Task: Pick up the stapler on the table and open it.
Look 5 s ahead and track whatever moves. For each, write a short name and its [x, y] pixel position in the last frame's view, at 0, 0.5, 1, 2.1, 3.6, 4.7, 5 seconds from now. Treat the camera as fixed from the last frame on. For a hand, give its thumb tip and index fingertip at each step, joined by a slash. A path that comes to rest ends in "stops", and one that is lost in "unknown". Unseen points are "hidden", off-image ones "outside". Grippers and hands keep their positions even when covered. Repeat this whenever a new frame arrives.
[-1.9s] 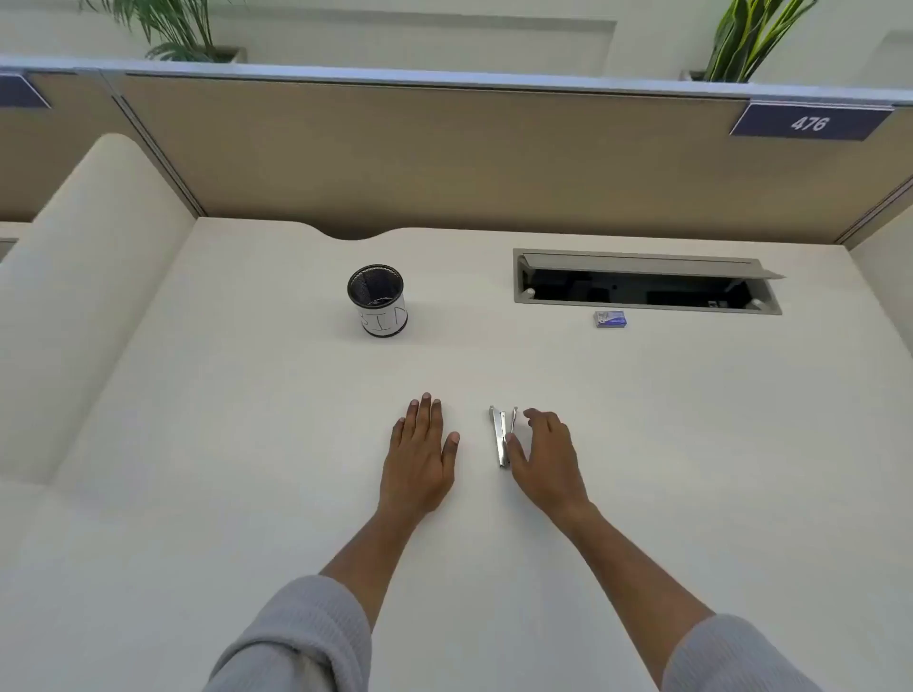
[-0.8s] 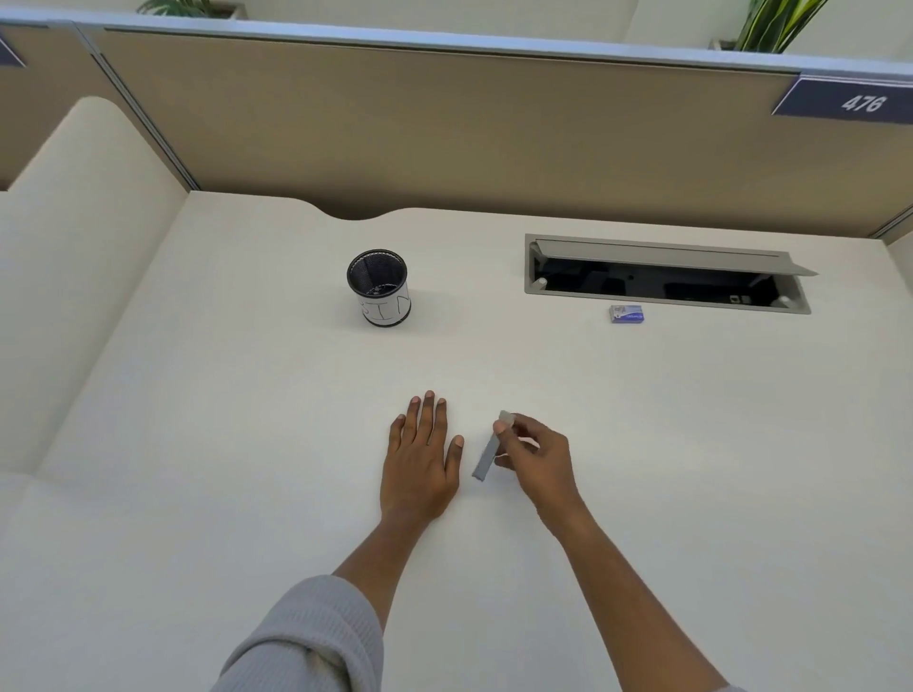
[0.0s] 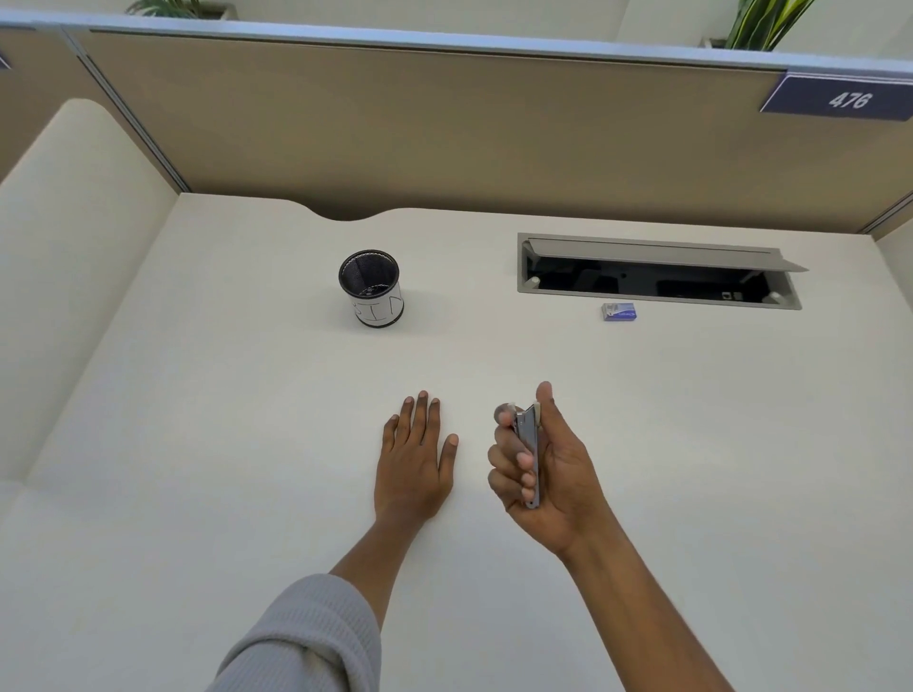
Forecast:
grey metal stapler: [531, 454] [541, 455] [538, 462] [557, 499] [540, 537] [552, 551] [564, 556]
left hand: [447, 438]/[430, 401] [447, 439]/[431, 401] [448, 439]/[431, 400] [549, 474]/[552, 451] [535, 500]/[544, 493] [516, 472]/[525, 473] [542, 503]/[538, 473]
right hand: [540, 383]/[500, 424] [555, 384]/[500, 421] [545, 386]/[503, 433] [581, 404]/[482, 428] [546, 516]/[542, 459] [607, 532]/[615, 491] [600, 528]/[600, 485]

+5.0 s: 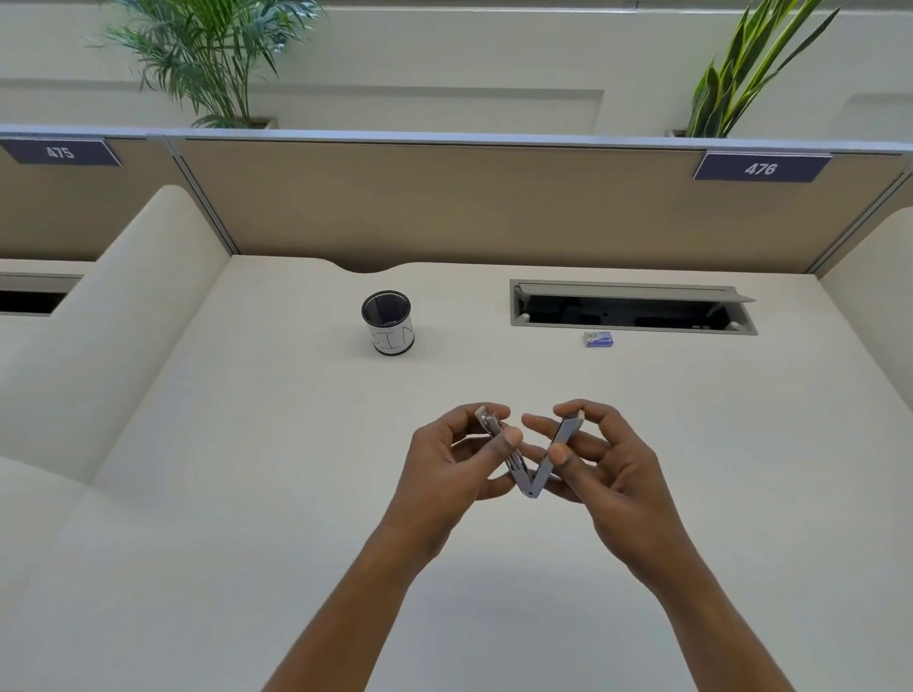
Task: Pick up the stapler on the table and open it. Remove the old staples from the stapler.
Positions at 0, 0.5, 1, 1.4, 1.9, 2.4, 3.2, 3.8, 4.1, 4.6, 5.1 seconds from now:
grey metal stapler: [531, 471] [516, 439] [508, 451] [503, 443] [505, 436] [504, 447] [513, 463] [508, 470] [504, 472] [510, 478] [515, 484]
left hand: [514, 433]/[511, 416] [455, 403]/[467, 382] [464, 423]/[477, 399] [467, 412]/[479, 381] [479, 402]/[495, 370] [475, 407]/[488, 375] [485, 413]/[500, 379] [487, 423]/[509, 396] [487, 423]/[509, 399] [491, 428]/[513, 401] [501, 435]/[525, 409]
right hand: [557, 450]/[555, 419] [572, 467]/[566, 444] [536, 495]/[545, 473] [539, 418]/[523, 409] [482, 375]/[458, 364] [488, 395]/[464, 389] [507, 421]/[492, 409] [511, 395]/[484, 379] [499, 398]/[469, 380] [502, 428]/[481, 415] [502, 430]/[498, 428]

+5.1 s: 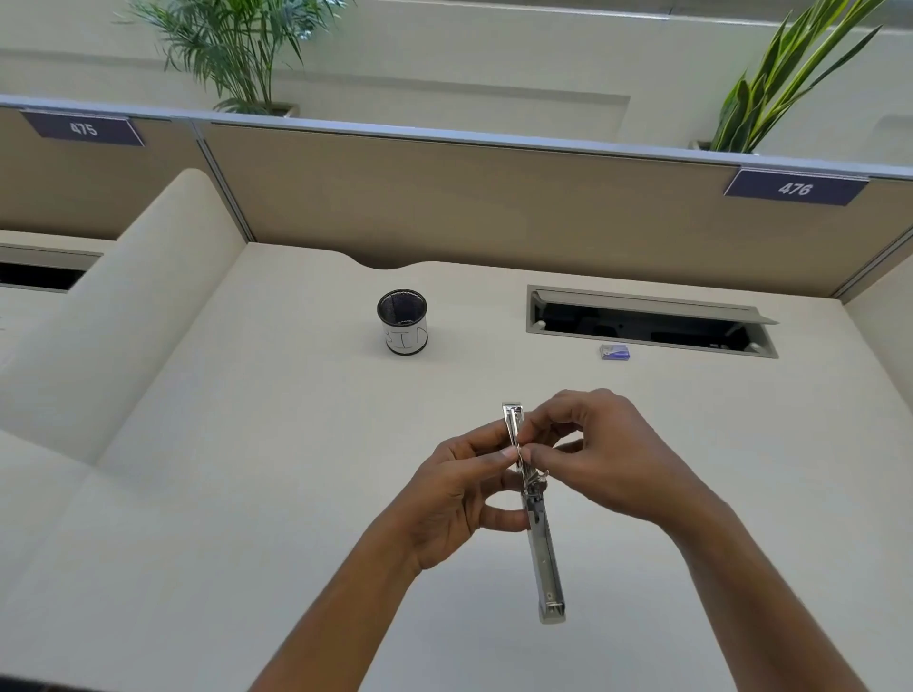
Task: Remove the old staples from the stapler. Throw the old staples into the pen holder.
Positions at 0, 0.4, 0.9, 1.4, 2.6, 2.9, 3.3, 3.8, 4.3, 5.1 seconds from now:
grey metal stapler: [534, 504] [534, 501] [511, 479] [515, 444] [497, 468] [490, 466] stops
left hand: [523, 452]/[549, 426] [525, 451]/[548, 429] [524, 432]/[532, 427] [518, 459]/[519, 437] [495, 465]/[497, 456] [498, 478]/[489, 449] [445, 395]/[433, 386] [439, 399]/[427, 387] [436, 399]/[425, 384] [457, 477]/[451, 448]
right hand: [524, 448]/[521, 445] [527, 441]/[525, 448] [543, 401]/[537, 398] [570, 410]/[567, 408] [541, 462]/[534, 455] [539, 434]/[533, 424] [489, 345]/[486, 340] [423, 298]/[416, 293] [436, 305]/[430, 302] [529, 481]/[526, 455]

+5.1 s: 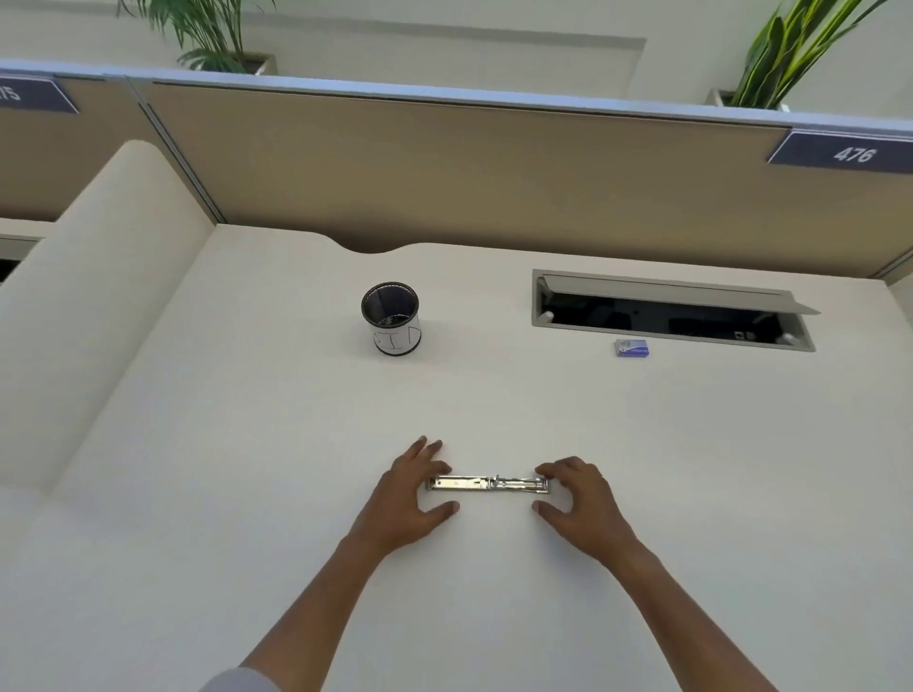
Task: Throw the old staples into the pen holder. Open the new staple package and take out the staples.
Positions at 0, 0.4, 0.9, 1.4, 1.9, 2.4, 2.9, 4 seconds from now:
grey metal stapler: [488, 484] [493, 486] [525, 496] stops
left hand: [457, 505]/[449, 469] [452, 493]/[457, 476] [524, 426]/[509, 400] [604, 376]/[588, 370] [616, 345]/[605, 346] [628, 353]/[618, 354] [622, 353]/[611, 354] [619, 353]/[609, 355]
right hand: [538, 507]/[534, 476] [548, 501]/[542, 488] [599, 420]/[604, 411] [644, 384]/[658, 369] [647, 360]/[650, 339] [639, 371]/[640, 356] [648, 365]/[657, 354] [667, 363]/[658, 363]

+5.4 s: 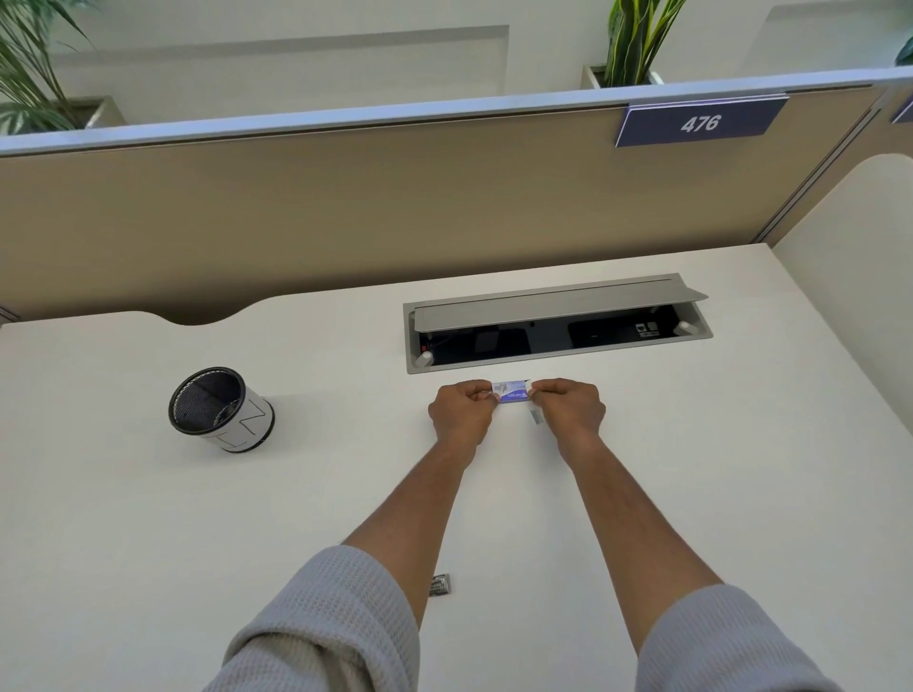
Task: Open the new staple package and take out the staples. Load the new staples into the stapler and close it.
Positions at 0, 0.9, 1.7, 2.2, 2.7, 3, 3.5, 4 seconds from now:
grey metal stapler: [439, 585] [439, 585] [377, 604] [382, 618] outside outside outside outside
strip of new staples: [536, 415] [530, 430] [434, 588] [435, 608] [411, 623] [364, 635] [354, 644] outside
left hand: [493, 393]/[485, 384] [450, 429]/[446, 430] [387, 636]/[378, 577] [376, 616]/[384, 599] outside outside outside outside
right hand: [538, 391]/[536, 385] [532, 438]/[533, 435] [432, 592]/[440, 601] [435, 610]/[445, 617] [418, 651]/[414, 639] [379, 665]/[373, 654] [357, 685]/[361, 664] outside

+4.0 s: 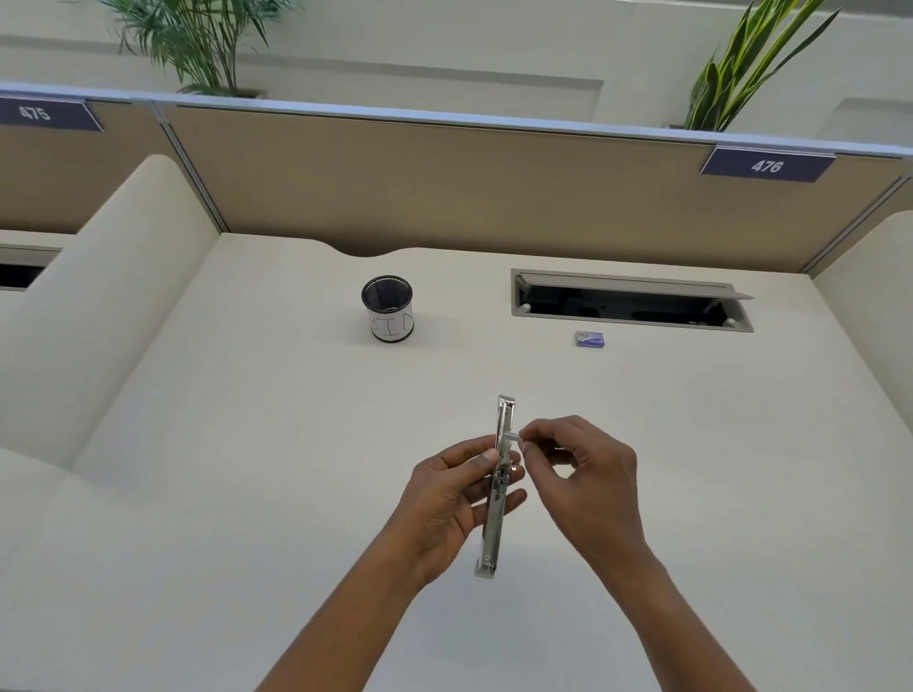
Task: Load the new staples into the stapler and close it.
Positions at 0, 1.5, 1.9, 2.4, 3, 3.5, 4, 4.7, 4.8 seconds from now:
grey metal stapler: [498, 485] [490, 489] [487, 492] [494, 491] [508, 497] [509, 488] [510, 489] [489, 466] [487, 463]
strip of new staples: [514, 437] [493, 444] hidden hidden hidden hidden hidden hidden hidden
left hand: [499, 457]/[511, 447] [489, 452]/[504, 449] [489, 456]/[503, 450] [493, 457]/[507, 451] [505, 460]/[520, 456] [503, 451]/[518, 443] [504, 457]/[519, 440] [480, 439]/[492, 427] [479, 434]/[489, 419]
right hand: [530, 446]/[522, 439] [504, 456]/[493, 449] [502, 454]/[491, 445] [504, 447]/[509, 406] [521, 413]/[516, 408] [521, 466]/[513, 449] [520, 440]/[504, 428] [516, 506]/[495, 472] [503, 524]/[486, 484]

